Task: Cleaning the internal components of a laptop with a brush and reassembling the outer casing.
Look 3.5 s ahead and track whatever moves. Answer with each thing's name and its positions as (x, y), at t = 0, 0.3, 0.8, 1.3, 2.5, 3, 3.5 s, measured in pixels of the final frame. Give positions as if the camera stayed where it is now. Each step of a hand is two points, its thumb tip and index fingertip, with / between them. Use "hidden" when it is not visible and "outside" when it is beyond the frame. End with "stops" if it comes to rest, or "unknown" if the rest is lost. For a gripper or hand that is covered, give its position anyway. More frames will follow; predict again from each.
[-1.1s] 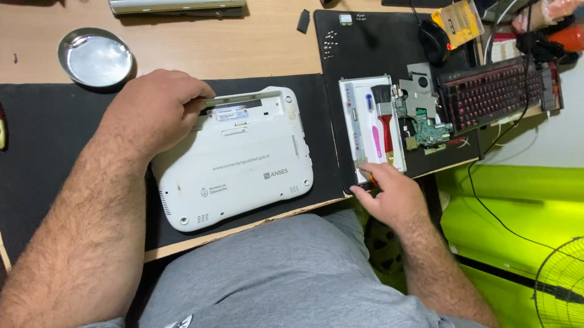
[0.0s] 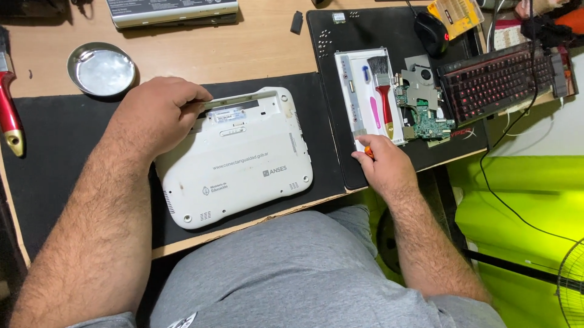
red and orange screwdriver: (369, 152) (371, 152) (296, 74) (184, 96) (157, 105) (153, 108) hidden
left hand: (200, 105)/(206, 97) (201, 105)/(206, 97) (197, 107)/(205, 101) (146, 81)/(173, 76) (154, 115)/(162, 106) (164, 119)/(164, 109) (166, 123)/(168, 123)
right hand: (355, 153)/(360, 139) (355, 158)/(361, 138) (289, 81)/(304, 43) (178, 107)/(174, 84) (149, 111)/(143, 95) (153, 105)/(141, 97) (151, 113)/(142, 118)

